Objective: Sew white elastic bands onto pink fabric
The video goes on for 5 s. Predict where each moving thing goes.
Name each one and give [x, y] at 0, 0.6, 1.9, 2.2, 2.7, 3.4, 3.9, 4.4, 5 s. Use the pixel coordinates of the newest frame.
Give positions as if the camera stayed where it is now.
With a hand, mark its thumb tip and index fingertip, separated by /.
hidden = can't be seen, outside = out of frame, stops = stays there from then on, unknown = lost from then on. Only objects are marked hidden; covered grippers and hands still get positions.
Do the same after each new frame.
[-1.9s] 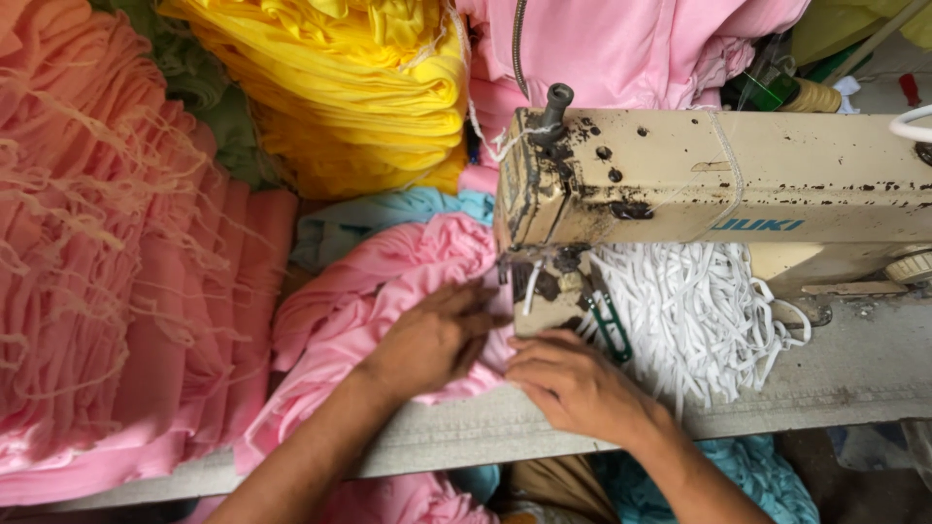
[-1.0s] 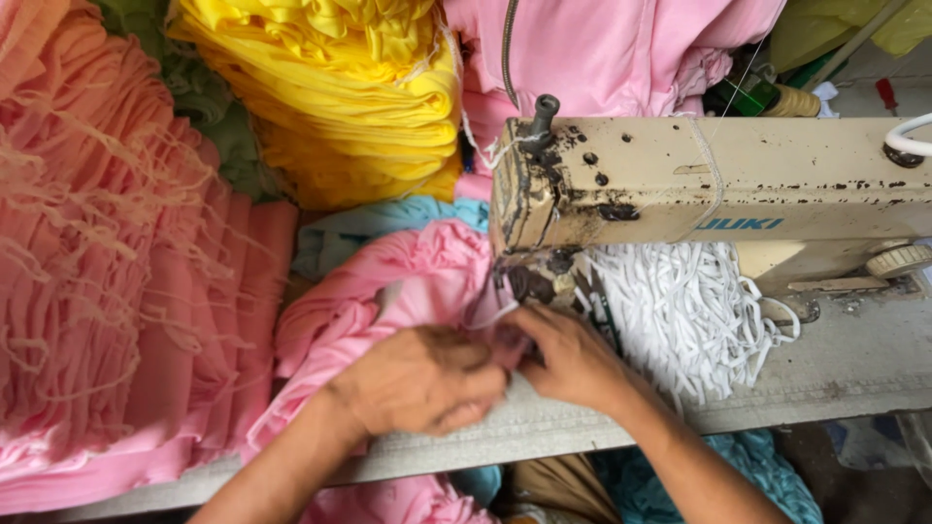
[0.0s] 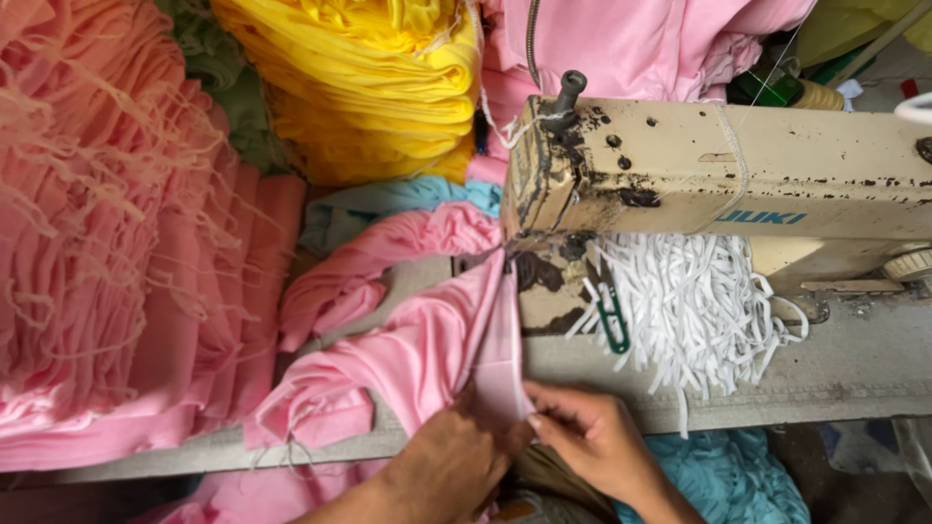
pink fabric garment: [408, 357] [395, 332] [443, 371] [438, 369] [407, 347] [448, 343] [417, 355] [400, 338] [392, 325]
white elastic band: [514, 357] hidden [525, 376] [521, 361] [519, 358] [517, 354] hidden hidden hidden
left hand: [501, 500]/[526, 420] [495, 359]/[521, 338] [536, 506]/[544, 437] [518, 506]/[520, 443] [488, 377]/[524, 336] [538, 493]/[510, 440] [485, 364]/[544, 319] [507, 326]/[521, 301] [498, 357]/[531, 315]
right hand: [533, 421]/[521, 382] [523, 417]/[512, 413] [541, 421]/[542, 361] [543, 444]/[519, 428] [527, 423]/[519, 419] [538, 432]/[516, 412] [527, 500]/[530, 492] [531, 438]/[526, 436] [520, 427]/[515, 425]

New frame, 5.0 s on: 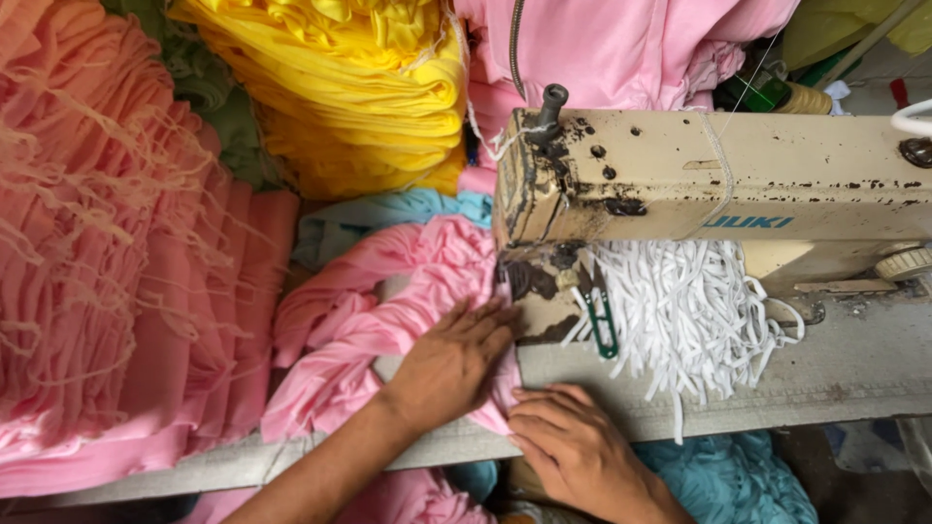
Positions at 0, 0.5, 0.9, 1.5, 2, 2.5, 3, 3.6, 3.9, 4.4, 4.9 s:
pink fabric garment: [382, 335] [373, 323] [379, 311] [381, 283] [346, 369] stops
pink fabric garment: hidden hidden hidden hidden [366, 513] outside outside [514, 421] [522, 430] [483, 480] [483, 480]
white elastic band: hidden hidden hidden hidden hidden hidden hidden hidden hidden [552, 417] [439, 424]
left hand: [492, 363]/[523, 320] [494, 323]/[505, 290] [475, 347]/[508, 318] [439, 329]/[458, 316] [422, 481]/[404, 463] [276, 481]/[298, 483] [444, 516]/[464, 497] [493, 298]/[493, 281] [492, 292]/[494, 287] [545, 437]/[539, 345] [270, 487]/[285, 460]
right hand: [513, 432]/[508, 430] [510, 387]/[506, 379] [509, 372]/[502, 369] [478, 408]/[465, 354] [431, 488]/[416, 447] [462, 488]/[448, 453] [623, 476]/[642, 492] [559, 298]/[583, 294] [562, 294]/[588, 280] [547, 412]/[536, 416] [601, 403]/[594, 386]

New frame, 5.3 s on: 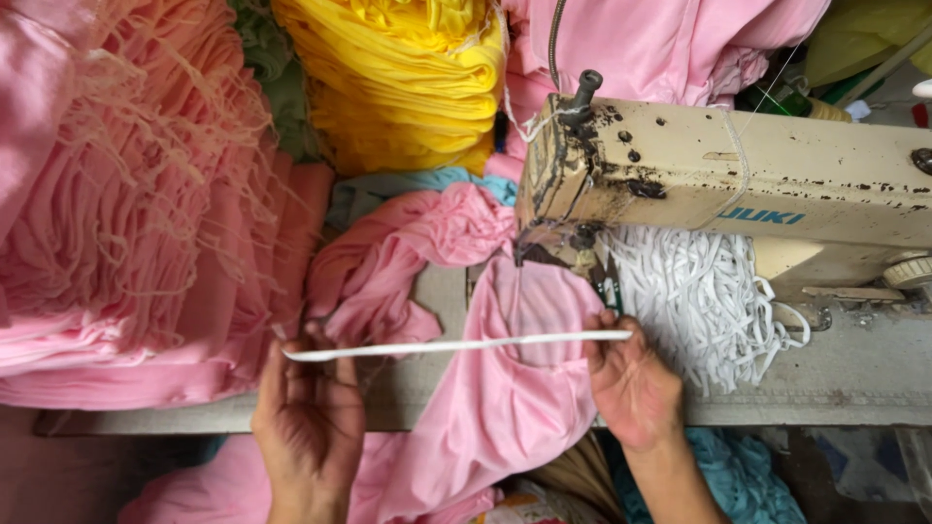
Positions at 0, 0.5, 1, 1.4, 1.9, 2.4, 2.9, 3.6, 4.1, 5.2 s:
pink fabric garment: [510, 378] [510, 378] [510, 378] [510, 378] [510, 378] [530, 362] [526, 371] [549, 374] [539, 385] [497, 354]
white elastic band: [459, 345] [504, 426] [506, 432] [540, 361] [539, 360] [532, 360] [527, 342] [561, 300] [558, 314] [524, 324]
green thread snips: [610, 288] [610, 288] [610, 288] [610, 288] [610, 288] [610, 288] [610, 288] [610, 288] [610, 288] [576, 277]
left hand: [277, 347]/[282, 332] [490, 374]/[494, 328] [508, 382]/[518, 349] [518, 300]/[520, 288] [520, 295]/[515, 289] [520, 296]/[526, 285] [508, 296]/[520, 289] [577, 316]/[541, 260] [559, 320]/[547, 270] [529, 317]/[553, 299]
right hand: [631, 339]/[626, 329] [511, 411]/[501, 391] [507, 399]/[520, 377] [536, 302]/[530, 292] [536, 305]/[535, 295] [554, 308]/[537, 307] [559, 301]/[537, 301] [820, 309]/[831, 301] [695, 325]/[705, 304] [575, 293]/[587, 289]

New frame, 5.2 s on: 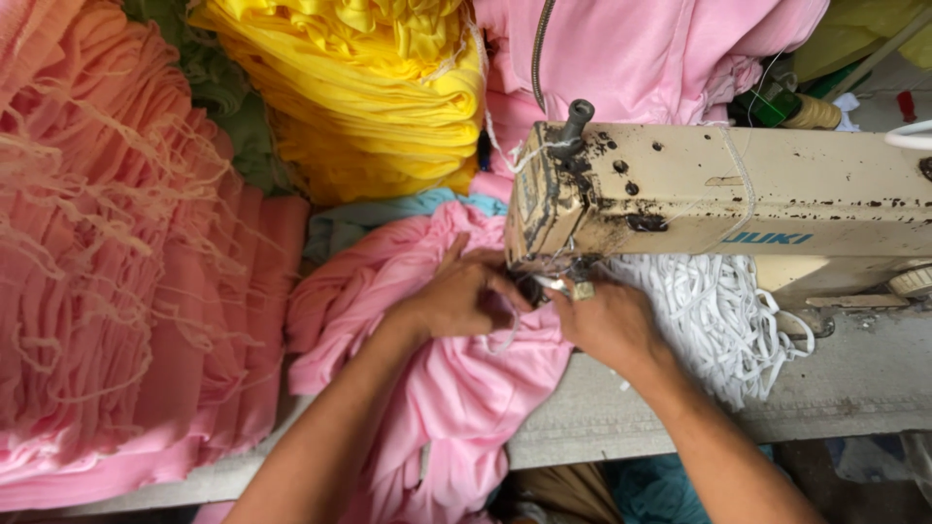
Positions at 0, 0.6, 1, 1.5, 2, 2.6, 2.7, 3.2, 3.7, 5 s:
pink fabric garment: [466, 386] [418, 367] [396, 372] [411, 369] [399, 369] [379, 365] [386, 372] [426, 354] [389, 354] [373, 329]
white elastic band: [505, 335] [461, 334] [489, 345] [520, 356] [505, 358] [487, 360] [490, 347] hidden hidden [493, 351]
green thread snips: [553, 285] [598, 298] stops
left hand: [509, 328]/[533, 307] [338, 379]/[366, 344] [515, 381]/[469, 411] [542, 506]/[533, 435] [528, 444]/[454, 455] [484, 333]/[507, 306] [478, 320]/[491, 306] [461, 342]/[459, 327] [499, 386]/[485, 373] [482, 325]/[493, 309]
right hand: [555, 298]/[567, 293] [488, 436]/[491, 434] [535, 438]/[532, 452] [542, 421]/[536, 410] [527, 445]/[520, 441] [521, 379]/[506, 375] [517, 354]/[503, 353] [490, 377]/[483, 330] [507, 463]/[513, 453] [518, 349]/[505, 349]

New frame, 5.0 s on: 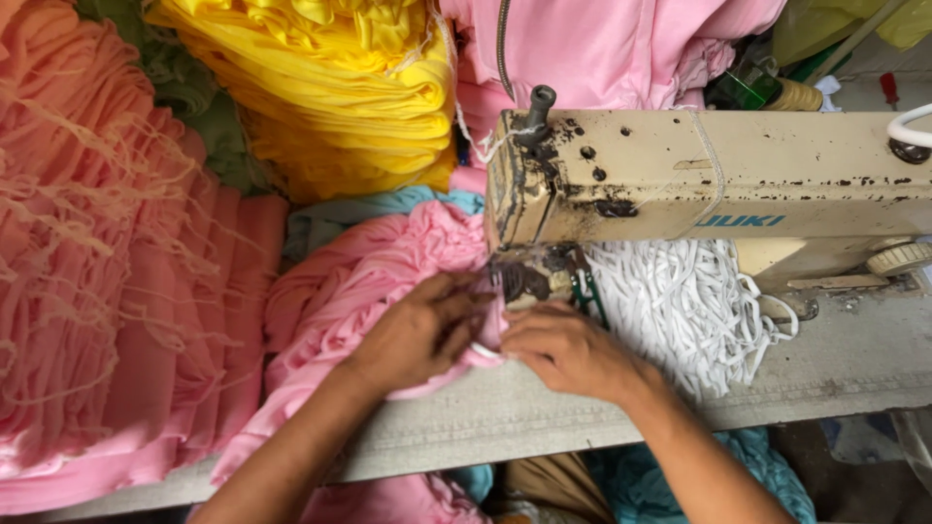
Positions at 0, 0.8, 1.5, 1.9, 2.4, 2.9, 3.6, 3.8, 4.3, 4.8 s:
pink fabric garment: [364, 335] [377, 353] [370, 371] [363, 354] [385, 292] [400, 360] [384, 371] [385, 361] [372, 318] [378, 383]
white elastic band: [485, 352] hidden hidden [478, 406] [486, 385] [495, 363] hidden hidden hidden hidden
left hand: [473, 327]/[484, 310] [494, 349]/[483, 342] [502, 390]/[485, 377] [482, 366]/[499, 338] [451, 339]/[445, 329] [527, 482]/[464, 470] [478, 392]/[508, 366] [477, 385]/[507, 354] [450, 340]/[463, 317] [484, 374]/[494, 352]
right hand: [511, 350]/[498, 350] [490, 461]/[493, 452] [504, 462]/[501, 458] [503, 421]/[497, 424] [489, 335]/[473, 324] [527, 434]/[506, 458] [504, 476]/[496, 470] [510, 438]/[503, 437] [501, 327]/[489, 323] [508, 490]/[505, 487]

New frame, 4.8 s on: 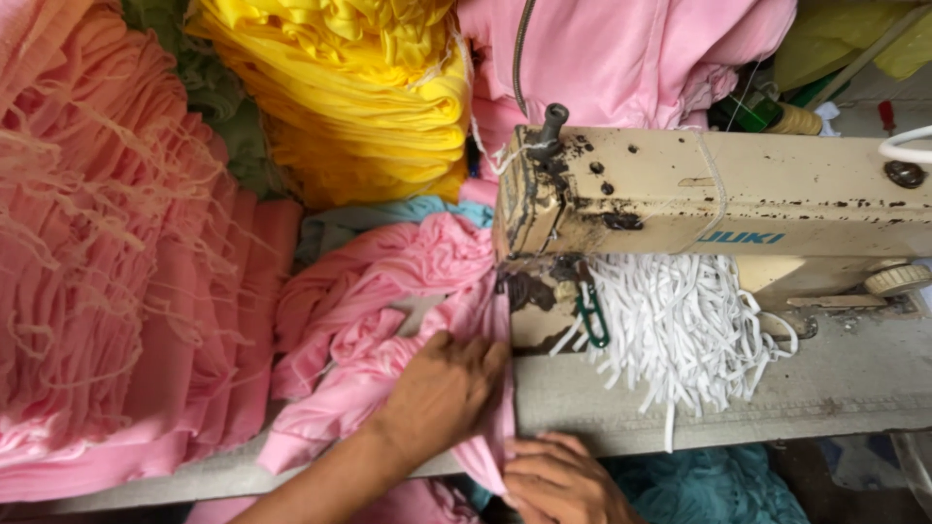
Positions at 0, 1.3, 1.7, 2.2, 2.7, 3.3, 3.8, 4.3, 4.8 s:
pink fabric garment: [386, 378] [383, 329] [396, 284] [363, 290] stops
pink fabric garment: hidden hidden hidden [381, 509] [356, 494] [352, 488] [344, 505] outside [534, 394]
left hand: [488, 376]/[498, 355] [482, 349]/[503, 322] [434, 293]/[456, 288] [375, 484]/[373, 468] [386, 454]/[375, 445] [365, 464]/[367, 459] [233, 479]/[250, 478] outside [485, 297]/[486, 283]
right hand: [510, 491]/[506, 488] [506, 401]/[500, 397] [457, 378]/[455, 314] [432, 479]/[424, 447] [381, 515]/[378, 437] [362, 501]/[375, 452] [424, 455]/[433, 459] outside [526, 291]/[537, 287]

